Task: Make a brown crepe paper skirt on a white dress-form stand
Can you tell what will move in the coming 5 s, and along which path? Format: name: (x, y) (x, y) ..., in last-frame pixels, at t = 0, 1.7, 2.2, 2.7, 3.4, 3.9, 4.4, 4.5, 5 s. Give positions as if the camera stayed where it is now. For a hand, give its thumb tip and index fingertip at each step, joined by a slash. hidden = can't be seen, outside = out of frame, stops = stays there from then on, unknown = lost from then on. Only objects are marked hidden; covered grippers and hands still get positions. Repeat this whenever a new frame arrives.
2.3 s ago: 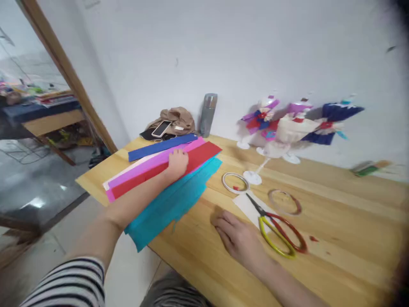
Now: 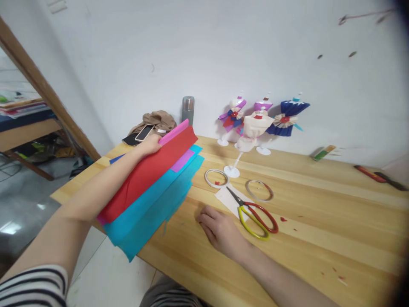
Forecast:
red crepe paper sheet: (150, 172) (138, 186) (143, 197) (142, 191) (132, 187) (147, 179) stops
bright pink crepe paper sheet: (171, 135) (161, 170) (172, 159) (169, 161) (87, 217) stops
small purple crepe paper piece: (183, 160) (179, 166) (182, 158) (188, 165) (175, 175) (182, 170) (213, 177) (215, 171) (238, 187)
left hand: (159, 145)/(162, 145) (156, 157)/(155, 164) (169, 169)/(169, 166) (162, 169)/(158, 170) (151, 163)/(152, 161) unknown
right hand: (205, 220)/(198, 225) (178, 170)/(176, 163) (185, 162)/(181, 163) (193, 164)/(197, 164) (178, 189)/(175, 191) (186, 168)/(192, 174) (214, 160)/(221, 172) (224, 160)/(233, 170) (237, 164)/(240, 162)

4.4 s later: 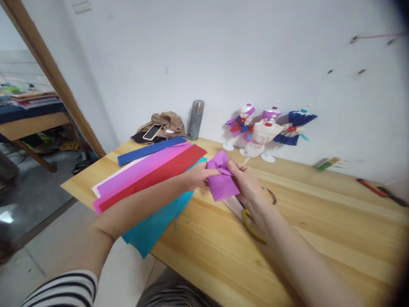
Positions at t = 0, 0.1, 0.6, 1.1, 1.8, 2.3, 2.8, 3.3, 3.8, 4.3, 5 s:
long purple crepe paper sheet: (141, 169) (141, 169) (141, 169) (141, 169) (141, 169) (141, 169) (141, 169) (141, 169) (141, 169) (135, 169) (138, 158)
dark blue crepe paper sheet: (151, 149) (151, 149) (151, 149) (151, 149) (151, 149) (151, 149) (151, 149) (151, 149) (144, 150) (140, 154) (141, 143)
small purple crepe paper piece: (222, 177) (223, 172) (245, 189) (237, 205) (233, 173) (232, 169) (230, 168) (217, 172) (192, 186) stops
left hand: (225, 172)/(225, 172) (221, 164)/(226, 166) (242, 165)/(239, 168) (234, 184)/(233, 183) (222, 164)/(221, 161) (219, 161)/(218, 162) (214, 159)/(211, 162) (201, 156)/(206, 154) (167, 150)/(167, 145) (161, 150)/(159, 150) (155, 130)/(155, 133)
right hand: (224, 161)/(229, 174) (234, 162)/(241, 173) (245, 167)/(249, 165) (238, 177)/(237, 175) (253, 167)/(252, 167) (251, 164)/(255, 169) unknown

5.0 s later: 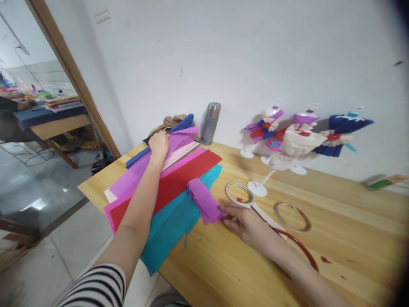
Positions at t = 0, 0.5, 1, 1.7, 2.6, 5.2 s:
long purple crepe paper sheet: (148, 164) (146, 173) (150, 172) (138, 185) (140, 189) (141, 214)
dark blue crepe paper sheet: (152, 148) (156, 168) (150, 161) (173, 164) (167, 165) (172, 182)
left hand: (167, 135)/(166, 137) (180, 157)/(177, 153) (171, 147)/(172, 148) (175, 160)/(174, 155) (180, 158)/(181, 155) (178, 168)/(176, 163)

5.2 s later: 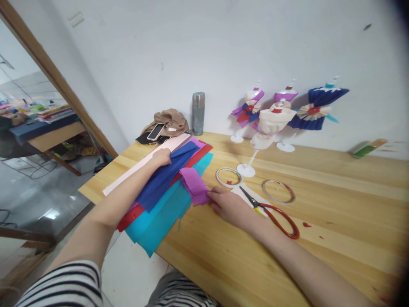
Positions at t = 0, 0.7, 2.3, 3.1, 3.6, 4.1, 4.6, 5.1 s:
red crepe paper sheet: (198, 155) (198, 155) (190, 142) (192, 144) (191, 143) (191, 130) (199, 114) (197, 141)
bright pink crepe paper sheet: hidden hidden (169, 177) (122, 229) (125, 238) (114, 222) (103, 211) (189, 165)
long purple crepe paper sheet: (133, 205) (122, 217) (114, 209) (114, 221) (113, 227) (101, 215) (91, 200) (112, 216)
dark blue crepe paper sheet: (166, 175) (168, 184) (149, 179) (154, 191) (154, 193) (147, 178) (143, 166) (153, 186)
turquoise crepe paper sheet: (166, 209) (166, 209) (167, 205) (171, 213) (173, 216) (164, 204) (160, 191) (180, 184)
left hand: (171, 162)/(169, 157) (175, 171)/(181, 166) (161, 166)/(164, 158) (170, 173)/(165, 164) (171, 175)/(170, 162) (163, 164)/(167, 156) (166, 153)/(172, 145) (174, 171)/(180, 159)
right hand: (214, 203)/(207, 201) (213, 202)/(208, 202) (215, 197)/(212, 200) (206, 203)/(198, 201) (204, 205)/(200, 206) (205, 205)/(198, 204) (206, 206)/(201, 206) (209, 201)/(208, 203)

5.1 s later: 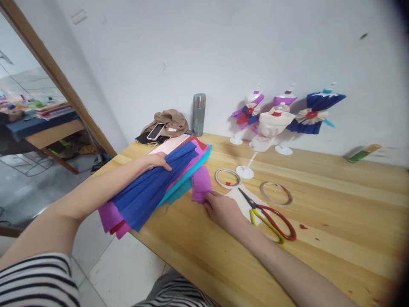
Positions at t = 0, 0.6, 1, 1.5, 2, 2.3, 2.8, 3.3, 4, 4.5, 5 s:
red crepe paper sheet: (197, 142) (192, 143) (187, 145) stops
bright pink crepe paper sheet: (189, 165) (169, 171) (113, 210) stops
long purple crepe paper sheet: (110, 216) (109, 209) (125, 218) stops
dark blue crepe paper sheet: (153, 186) (148, 177) (155, 180) (139, 180) stops
turquoise crepe paper sheet: (180, 184) (165, 188) (170, 188) (163, 182) (167, 185) (171, 191) (172, 191) (172, 187) (180, 198) (199, 208) (210, 212)
small purple crepe paper piece: (201, 184) (197, 187) (207, 191) (204, 198) (201, 215) (201, 215) (201, 215) (201, 215) (201, 215) hidden hidden
left hand: (173, 171)/(179, 160) (166, 165)/(170, 151) (181, 172)/(176, 167) (172, 161)/(166, 161) (177, 166)/(168, 160) (176, 167)/(170, 165) (174, 167)/(168, 163) (175, 166)/(168, 162) (177, 166)/(172, 167) (186, 171)/(181, 173) (207, 196)/(208, 182)
right hand: (208, 202)/(206, 203) (208, 203)/(210, 204) (211, 206)/(212, 209) (207, 215)/(209, 220) (190, 190)/(186, 192) (200, 192)/(196, 195) (202, 195)/(203, 200) (195, 175)/(198, 173) (210, 176)/(211, 166) (222, 174)/(218, 166) unknown

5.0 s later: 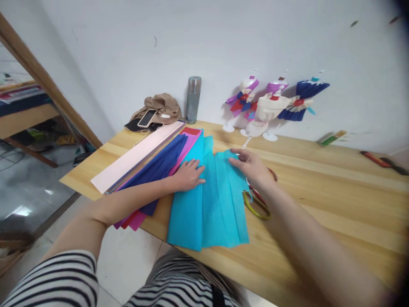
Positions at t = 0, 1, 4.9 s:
turquoise crepe paper sheet: (206, 196) (212, 177) (220, 168)
red and yellow handled scissors: (256, 200) (259, 193) (249, 197)
left hand: (203, 181)/(203, 169) (238, 233)/(239, 222) (200, 142)/(204, 150)

